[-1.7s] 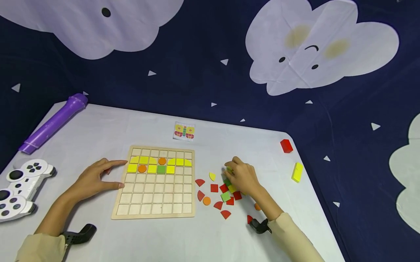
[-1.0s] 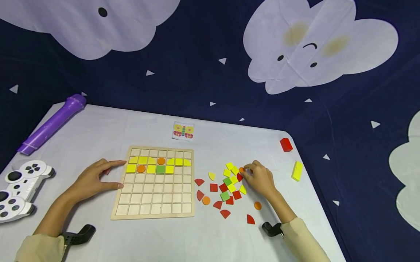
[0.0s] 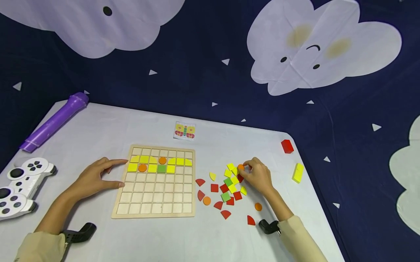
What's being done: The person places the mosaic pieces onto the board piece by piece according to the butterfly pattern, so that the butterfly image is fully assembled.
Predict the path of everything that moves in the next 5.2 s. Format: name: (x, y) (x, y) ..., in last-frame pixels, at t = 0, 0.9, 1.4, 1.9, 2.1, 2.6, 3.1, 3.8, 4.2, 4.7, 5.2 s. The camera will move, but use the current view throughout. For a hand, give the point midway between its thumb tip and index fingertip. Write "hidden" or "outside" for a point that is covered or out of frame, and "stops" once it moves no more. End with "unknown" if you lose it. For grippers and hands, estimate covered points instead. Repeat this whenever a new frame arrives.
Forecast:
orange round tile: (241, 167) (198, 166) (182, 169) stops
yellow square tile: (228, 173) (228, 173) (228, 173) (228, 173) (228, 173) (228, 173) (228, 173) (227, 173) (226, 172) (209, 171) (191, 170)
right hand: (242, 169) (199, 167) (183, 170) (179, 169) (180, 169) (205, 168) (227, 173) (230, 174) (228, 174) (211, 173) (193, 171)

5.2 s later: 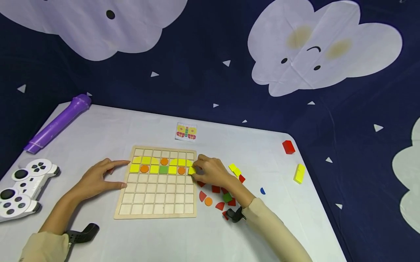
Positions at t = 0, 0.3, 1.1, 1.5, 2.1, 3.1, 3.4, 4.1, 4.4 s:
yellow quarter-circle tile: hidden hidden hidden hidden (214, 177) (187, 175) (168, 178) (136, 178) (133, 177)
right hand: (194, 172) (191, 171) (193, 170) (207, 171) (216, 179) (190, 178) (171, 180) (141, 181) (138, 181)

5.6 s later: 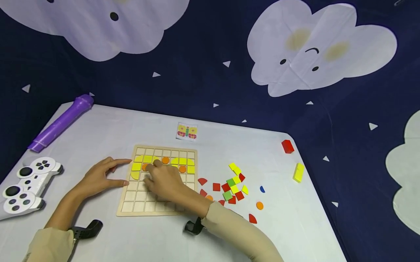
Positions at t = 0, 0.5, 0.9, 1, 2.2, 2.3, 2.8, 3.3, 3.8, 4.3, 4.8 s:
yellow square tile: (237, 171) (237, 171) hidden hidden (238, 170) (236, 169) (209, 169) (185, 170) (165, 169) (148, 173) (144, 175)
right hand: (148, 174) (201, 166) (224, 168) (229, 169) (239, 172) (236, 172) (211, 171) (187, 174) (168, 173) (152, 177) (147, 177)

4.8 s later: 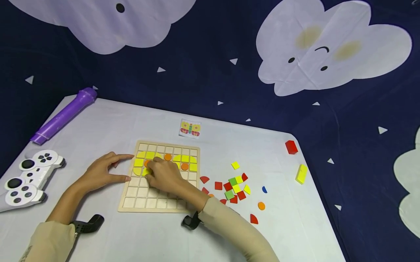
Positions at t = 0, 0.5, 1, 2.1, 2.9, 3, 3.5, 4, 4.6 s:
yellow square tile: (236, 165) (236, 165) (236, 165) (236, 165) (223, 165) (218, 166) (188, 167) (159, 174) (155, 172)
right hand: (149, 173) (147, 173) (169, 171) (236, 165) (225, 167) (220, 168) (190, 170) (164, 177) (158, 175)

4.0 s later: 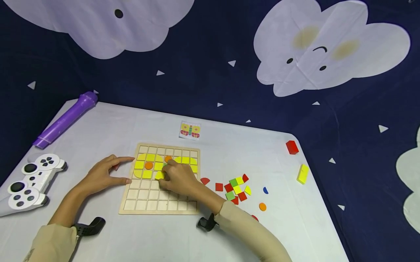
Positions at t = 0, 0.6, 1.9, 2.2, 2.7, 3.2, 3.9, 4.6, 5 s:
green square tile: (234, 183) (234, 183) (234, 183) (234, 183) (235, 182) (235, 183) (222, 177) (178, 176) (167, 175)
right hand: (164, 178) (158, 177) (231, 179) (235, 181) (236, 183) (237, 185) (224, 179) (180, 177) (169, 177)

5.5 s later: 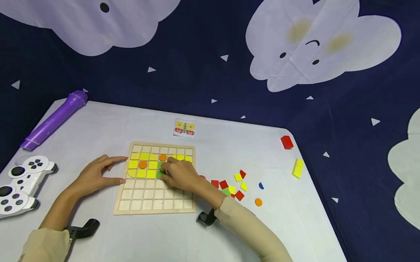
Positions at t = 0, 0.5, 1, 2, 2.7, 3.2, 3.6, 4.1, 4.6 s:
yellow square tile: (232, 189) hidden hidden (231, 189) (222, 180) (194, 176) (178, 174) (170, 174) (170, 174)
right hand: (162, 176) (188, 174) (227, 184) (234, 192) (225, 183) (197, 177) (180, 175) (174, 175) (174, 175)

